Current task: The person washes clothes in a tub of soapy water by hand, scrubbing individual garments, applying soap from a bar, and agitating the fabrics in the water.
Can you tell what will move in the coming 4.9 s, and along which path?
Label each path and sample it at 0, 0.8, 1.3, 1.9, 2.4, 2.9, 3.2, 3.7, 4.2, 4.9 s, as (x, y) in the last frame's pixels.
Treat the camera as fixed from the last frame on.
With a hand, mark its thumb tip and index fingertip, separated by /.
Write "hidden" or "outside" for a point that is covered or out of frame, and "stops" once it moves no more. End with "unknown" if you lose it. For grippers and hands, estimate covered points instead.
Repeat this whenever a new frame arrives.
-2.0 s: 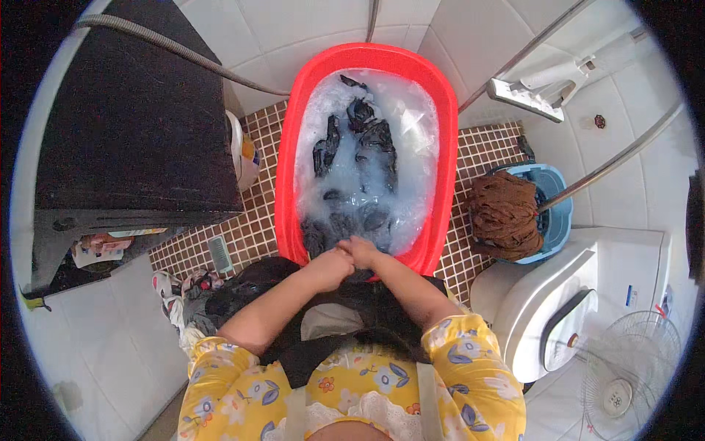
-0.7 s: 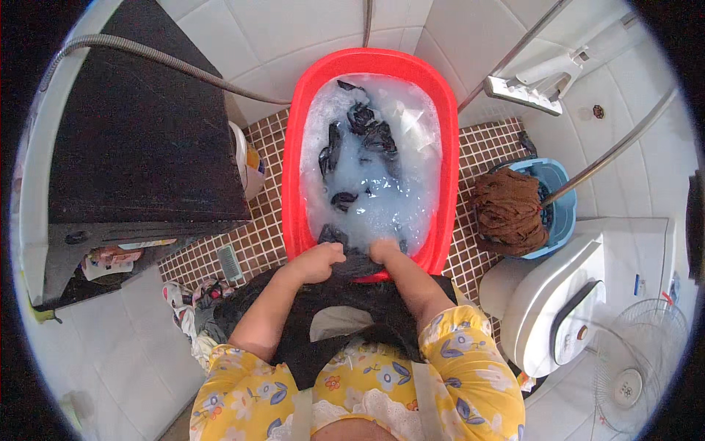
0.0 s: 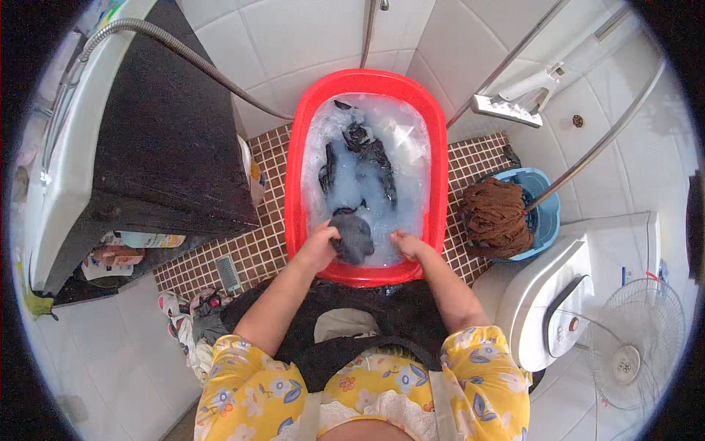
dark grey garment with yellow patch: (351, 236) (362, 268) (350, 263) (345, 260) (337, 224) (347, 225) (354, 235) (352, 239) (356, 242) (362, 246)
yellow soap bar: hidden hidden hidden hidden (373, 265) (369, 282) (367, 292) stops
left hand: (340, 230)/(352, 221) (350, 255)/(364, 258) (339, 251)/(353, 251) (328, 243)/(345, 243) (320, 205)/(341, 203) (321, 201)/(348, 196) (340, 218)/(360, 217) (331, 239)/(330, 230) (351, 251)/(351, 244) (352, 259)/(348, 243)
right hand: (390, 235)/(390, 232) (363, 246)/(365, 240) (339, 254)/(336, 247) (378, 250)/(381, 244) (366, 267)/(365, 261) (358, 301)/(353, 287) (373, 261)/(378, 246) (379, 244)/(371, 227) (371, 250)/(370, 248) (363, 257)/(355, 243)

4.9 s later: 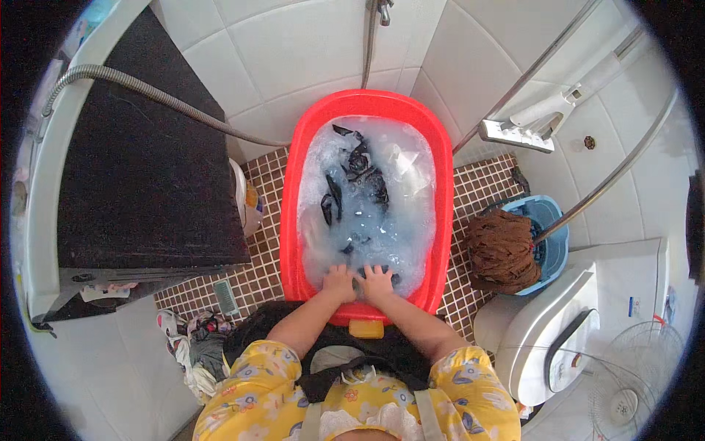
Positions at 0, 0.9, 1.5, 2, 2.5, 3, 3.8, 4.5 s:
dark grey garment with yellow patch: (363, 278) (370, 282) (376, 259) (369, 255) (380, 254) (384, 281) (368, 260) (406, 253)
left hand: (353, 291)/(349, 273) (361, 290)/(355, 270) (352, 270)/(349, 258) (358, 285)/(357, 250) (386, 294)/(386, 266) (361, 281)/(388, 264) (383, 267)/(387, 254) (375, 291)/(397, 279)
right hand: (365, 288)/(356, 274) (379, 283)/(378, 276) (376, 282)/(376, 267) (390, 255)/(385, 235) (398, 255)/(383, 241) (406, 268)/(381, 264) (376, 249)/(380, 233) (410, 237)/(393, 237)

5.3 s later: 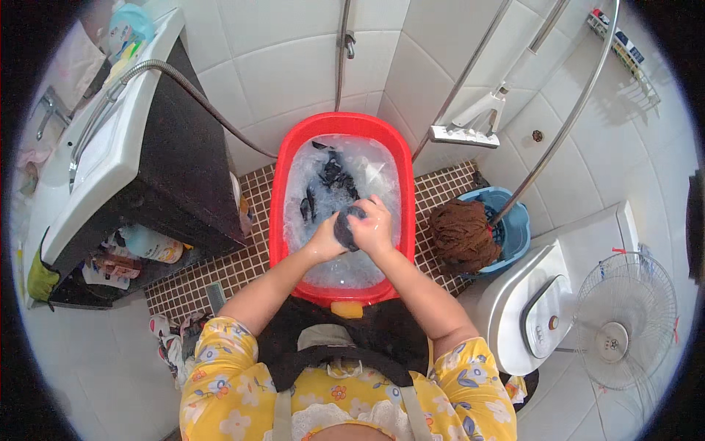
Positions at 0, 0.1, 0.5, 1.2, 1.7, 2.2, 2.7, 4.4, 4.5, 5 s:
dark grey garment with yellow patch: (347, 227) (346, 227) (345, 254) (185, 303) (188, 371) (211, 354) (203, 343) stops
black garment: hidden hidden hidden hidden hidden hidden hidden (385, 215) (377, 222) (358, 240)
left hand: (356, 245)/(353, 219) (356, 247)/(357, 221) (350, 276)/(357, 251) (188, 322)/(176, 303) (201, 371)/(191, 364) (234, 376)/(230, 369) (233, 369)/(229, 365) (283, 217)/(285, 212) (281, 209)/(286, 206) (307, 232)/(310, 227)
right hand: (352, 216)/(357, 205) (349, 215)/(354, 204) (344, 240)/(351, 233) (391, 267)/(395, 265) (379, 267)/(382, 263) (346, 270)/(344, 262) (336, 269)/(332, 261) (475, 168)/(480, 158) (459, 184)/(463, 177) (418, 252)/(424, 247)

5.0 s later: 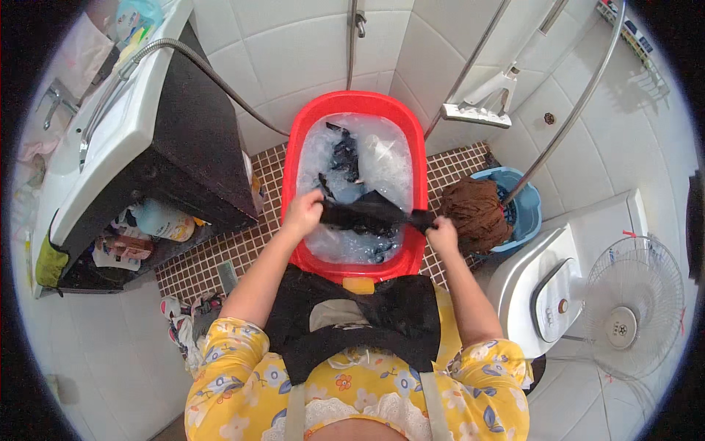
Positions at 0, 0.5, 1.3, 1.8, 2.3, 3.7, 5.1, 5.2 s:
yellow soap bar: (358, 286) (358, 286) (372, 285) (381, 285) (353, 262) hidden (398, 228) (396, 239)
black garment: (372, 215) (366, 225) (364, 229) (366, 229) (367, 234) (365, 263) (368, 249) (368, 250)
left hand: (322, 206)/(324, 201) (369, 254)/(368, 243) (367, 266)/(369, 261) (367, 263)/(369, 258) (375, 292)/(379, 283) (352, 290)/(356, 285) (373, 266)/(363, 248) (368, 271)/(359, 257)
right hand: (432, 230)/(438, 225) (385, 246)/(388, 235) (352, 295)/(347, 287) (378, 291)/(372, 279) (349, 268)/(348, 261) (366, 250)/(366, 250) (400, 210)/(390, 215) (388, 221)/(384, 226)

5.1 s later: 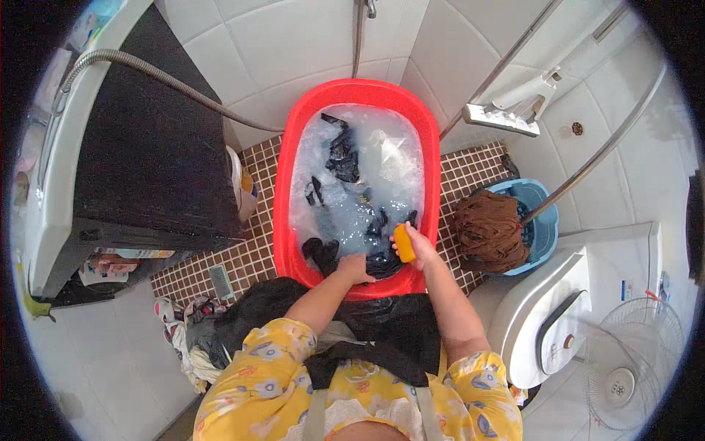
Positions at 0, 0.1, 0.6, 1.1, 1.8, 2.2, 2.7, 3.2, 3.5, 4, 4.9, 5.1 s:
yellow soap bar: (404, 243) (400, 254) (349, 272) (378, 254) hidden hidden hidden hidden (393, 234) hidden hidden hidden
black garment: (369, 260) (370, 262) (353, 275) (347, 281) (350, 277) (346, 276) (341, 276) (351, 272) (346, 264) (344, 292) (339, 289) (346, 281)
left hand: (374, 281)/(364, 259) (368, 285)/(359, 268) (343, 308)/(352, 292) (331, 304)/(339, 287) (325, 288)/(331, 277) (322, 286)/(330, 267) (317, 285)/(327, 268) (317, 274)/(326, 267) (321, 256)/(334, 258) (336, 265)/(352, 274) (328, 265)/(345, 277) (328, 267)/(341, 279)
right hand: (407, 223)/(396, 227) (393, 233)/(388, 237) (346, 274)/(348, 267) (366, 242)/(366, 245) (381, 268)/(383, 265) (365, 251)/(368, 247) (357, 268)/(359, 263) (403, 245)/(407, 242) (389, 233)/(390, 223) (340, 264)/(341, 257) (337, 260)/(338, 253) (365, 261)/(364, 257)

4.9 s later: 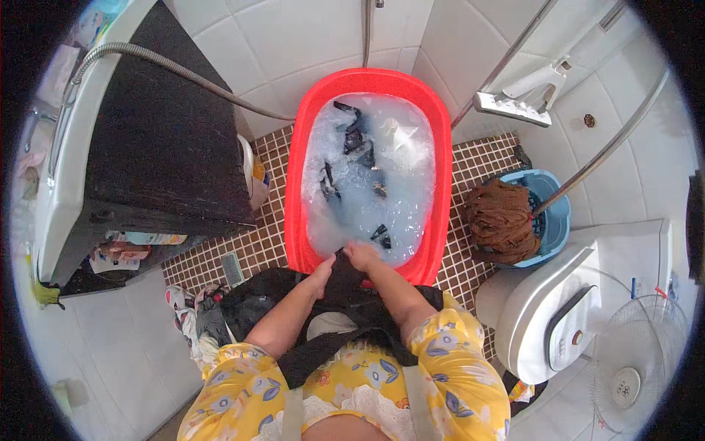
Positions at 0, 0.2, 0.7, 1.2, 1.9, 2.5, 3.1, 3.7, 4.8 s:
yellow soap bar: hidden hidden (340, 258) (368, 259) (358, 276) (348, 294) (364, 292) (364, 292) hidden
black garment: (346, 278) (352, 270) (342, 263) (343, 258) (329, 248) (325, 257) (325, 261) (346, 254) (369, 260)
left hand: (335, 254)/(352, 266) (335, 256)/(348, 268) (330, 258)/(346, 250) (318, 248)/(344, 240) (316, 237)/(338, 235) (313, 249)/(335, 245) (313, 257)/(335, 255) (346, 248)/(361, 250) (371, 262)/(367, 252)
right hand: (344, 250)/(345, 243) (372, 250)/(371, 246) (343, 259)/(342, 242) (365, 256)/(370, 251) (339, 294)/(341, 288) (358, 300)/(353, 284) (388, 288)/(391, 270) (398, 259)/(395, 233) (366, 246)/(364, 245)

